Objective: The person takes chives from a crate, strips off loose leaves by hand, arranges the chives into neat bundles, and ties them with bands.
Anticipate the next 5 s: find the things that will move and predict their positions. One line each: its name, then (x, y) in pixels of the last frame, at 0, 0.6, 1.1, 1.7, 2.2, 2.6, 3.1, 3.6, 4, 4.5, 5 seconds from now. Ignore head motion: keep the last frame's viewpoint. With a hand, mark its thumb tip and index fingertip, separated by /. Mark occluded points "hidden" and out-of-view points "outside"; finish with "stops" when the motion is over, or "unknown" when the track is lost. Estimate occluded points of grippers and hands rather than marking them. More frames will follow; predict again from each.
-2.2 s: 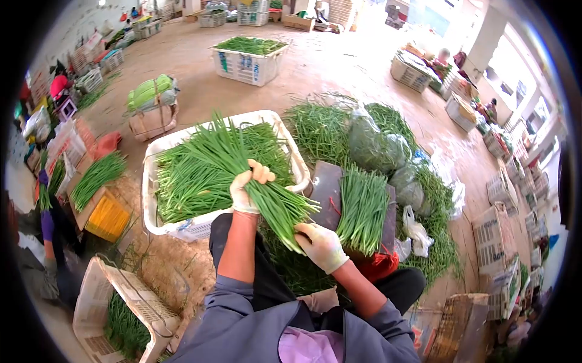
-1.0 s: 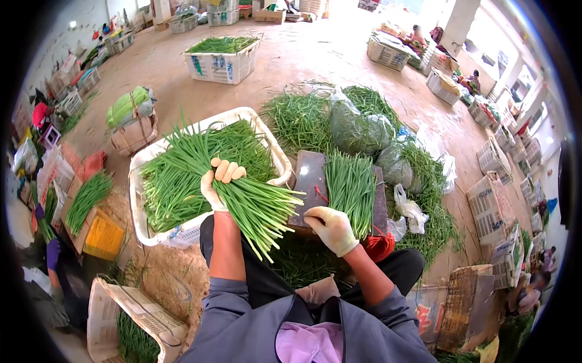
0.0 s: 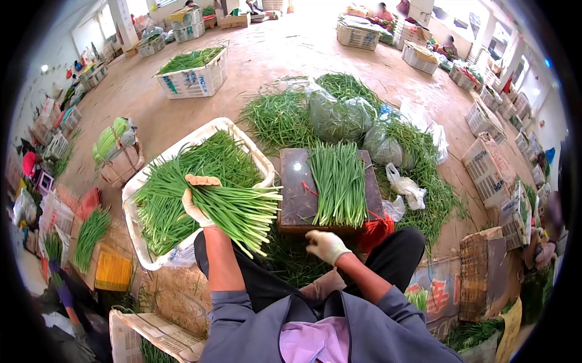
bunch of green chives: (209, 198) (213, 195) (219, 195) (214, 197) (254, 202) (339, 160) (340, 176) hidden hidden hidden hidden
left hand: (188, 190)/(188, 178) (194, 188)/(193, 175) (197, 187)/(197, 175) (192, 189)/(192, 175) (248, 196)/(253, 182) (330, 167)/(330, 163) (329, 198)/(317, 198) (346, 199)/(325, 191) (329, 200)/(325, 197) (324, 199)/(329, 200) (323, 202)/(326, 200)
right hand: (307, 245)/(307, 239) (283, 219)/(279, 215) (275, 202)/(274, 195) (296, 209)/(294, 205) (273, 250)/(290, 200) (344, 206)/(353, 188) (334, 198)/(355, 191) (349, 204)/(360, 195) (353, 203)/(363, 192) (331, 193)/(331, 192) (327, 194)/(333, 195)

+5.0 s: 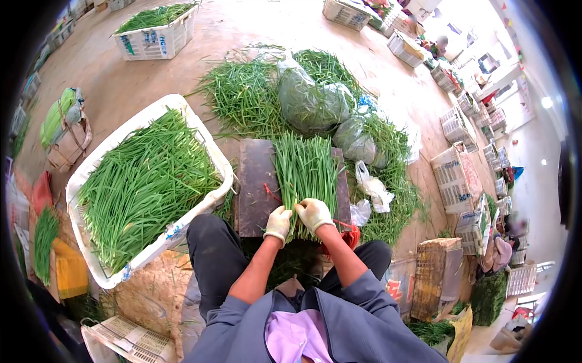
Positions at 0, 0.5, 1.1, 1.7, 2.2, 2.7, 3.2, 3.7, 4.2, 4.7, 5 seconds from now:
stack of aligned chives: (306, 180) (305, 182) (308, 189) (312, 186) (312, 186) (313, 182) (317, 185) (315, 189) (317, 198) (296, 193) (301, 195)
left hand: (288, 211)/(291, 207) (292, 209)/(294, 208) (298, 213)/(288, 209) (316, 205)/(277, 196) (313, 214)/(284, 193) (317, 205)/(282, 191) (322, 215)/(290, 192) (317, 225)/(288, 196) (305, 204)/(274, 186) (262, 237)/(264, 235) (210, 249)/(205, 233)
right hand: (295, 205)/(300, 206) (305, 210)/(304, 208) (315, 276)/(314, 270) (338, 220)/(345, 214) (337, 221)/(339, 221) (322, 221)/(324, 218) (329, 226)/(329, 222) (308, 230)/(306, 225) (322, 226)/(322, 221) (345, 221)/(348, 215) (303, 222)/(303, 212)

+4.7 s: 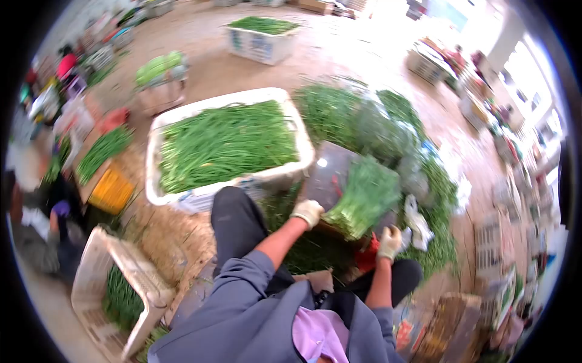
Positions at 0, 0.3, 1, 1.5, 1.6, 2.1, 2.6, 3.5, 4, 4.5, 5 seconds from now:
stack of aligned chives: (364, 195) (366, 199) (368, 191) (374, 203) stops
bunch of green chives: hidden hidden (202, 141) (206, 143) (215, 143) (224, 142) (279, 140) (303, 175) (330, 167) (269, 153) (258, 151)
small handful of chives: hidden hidden hidden hidden hidden hidden (193, 142) (206, 152) stops
left hand: (323, 221)/(325, 222) (289, 197)/(289, 185) (192, 156)/(183, 141) (209, 154)/(209, 152) (210, 154)/(212, 156) (220, 165)/(220, 158) (199, 173)/(197, 169) (298, 211)/(294, 211) (295, 201)/(297, 194) (262, 121)/(266, 120) (247, 123)/(251, 124)
right hand: (393, 234)/(397, 231) (364, 211)/(366, 203) (332, 207)/(332, 200) (214, 149)/(219, 161) (211, 145)/(210, 157) (218, 154)/(218, 161) (284, 171)/(281, 168) (296, 194)/(298, 183) (322, 203)/(319, 198) (307, 226)/(302, 229) (307, 204)/(306, 201)

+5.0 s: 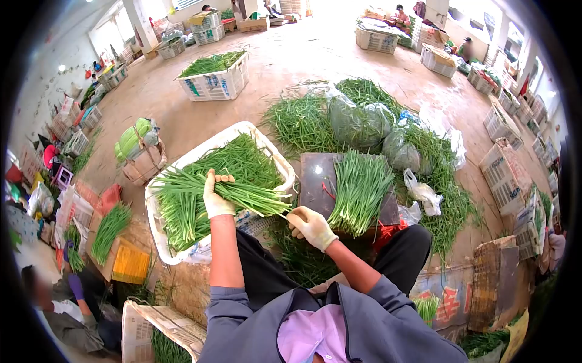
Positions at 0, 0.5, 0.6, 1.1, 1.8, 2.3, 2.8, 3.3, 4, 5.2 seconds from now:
bunch of green chives: (227, 192) (240, 201) (242, 200) (239, 202) (248, 199) (245, 199) (226, 200) (248, 195) (245, 194) (239, 199)
left hand: (208, 173)/(212, 171) (235, 186)/(234, 184) (240, 187)/(238, 184) (234, 184)/(237, 185) (246, 187)/(247, 187) (255, 190)/(258, 188) (200, 195)/(206, 191) (217, 193)/(225, 188) (244, 186)/(250, 180) (208, 190)/(217, 190)
right hand: (288, 222)/(288, 218) (287, 216)/(292, 211) (274, 222)/(279, 216) (297, 207)/(294, 206) (279, 215)/(278, 218) (274, 210)/(276, 213) (333, 209)/(330, 213) (276, 208)/(276, 203) (271, 200)/(276, 189) (291, 204)/(287, 209)

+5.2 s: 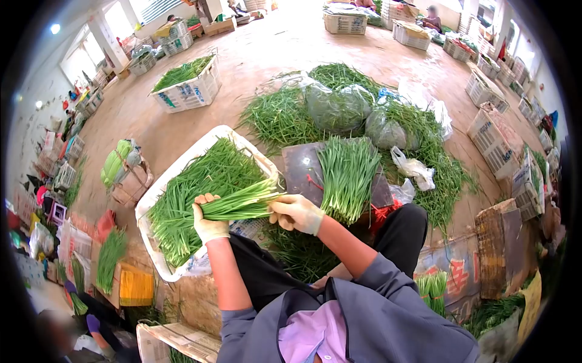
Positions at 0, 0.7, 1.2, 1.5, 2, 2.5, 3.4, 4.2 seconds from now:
bunch of green chives: (223, 207) (223, 208) (223, 209) (212, 215) (232, 206) (228, 212) (222, 221) (210, 228)
left hand: (191, 203)/(200, 201) (186, 204)/(193, 199) (185, 206)/(191, 201) (181, 206)/(186, 200) (207, 197)/(210, 182) (208, 203)/(211, 195) (195, 210)/(200, 201) (191, 218)/(189, 202)
right hand: (274, 204)/(271, 209) (263, 211)/(261, 218) (266, 224)/(268, 204) (298, 247)/(294, 235) (303, 180)/(281, 178) (289, 207)/(282, 208) (292, 232)/(289, 231) (307, 244)/(307, 237)

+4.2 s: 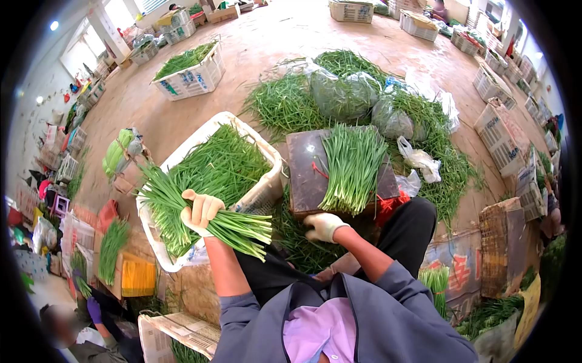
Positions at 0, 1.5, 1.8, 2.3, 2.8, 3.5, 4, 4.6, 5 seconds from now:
bunch of green chives: (209, 218) (250, 184) (286, 162) (279, 188) (274, 186) (268, 187) (253, 189) (271, 188) (280, 200)
left hand: (189, 207)/(188, 191) (253, 168)/(257, 169) (268, 173)/(282, 168) (281, 183)/(293, 172) (279, 186)/(287, 173) (274, 187)/(270, 170) (253, 183)/(249, 172) (282, 191)/(283, 185) (286, 201)/(287, 195)
right hand: (310, 233)/(311, 226) (284, 217)/(287, 179) (295, 204)/(295, 196) (295, 219)/(292, 222) (302, 197)/(302, 195) (344, 180)/(342, 176) (397, 180)/(392, 177) (324, 158)/(318, 155) (278, 164)/(274, 161)

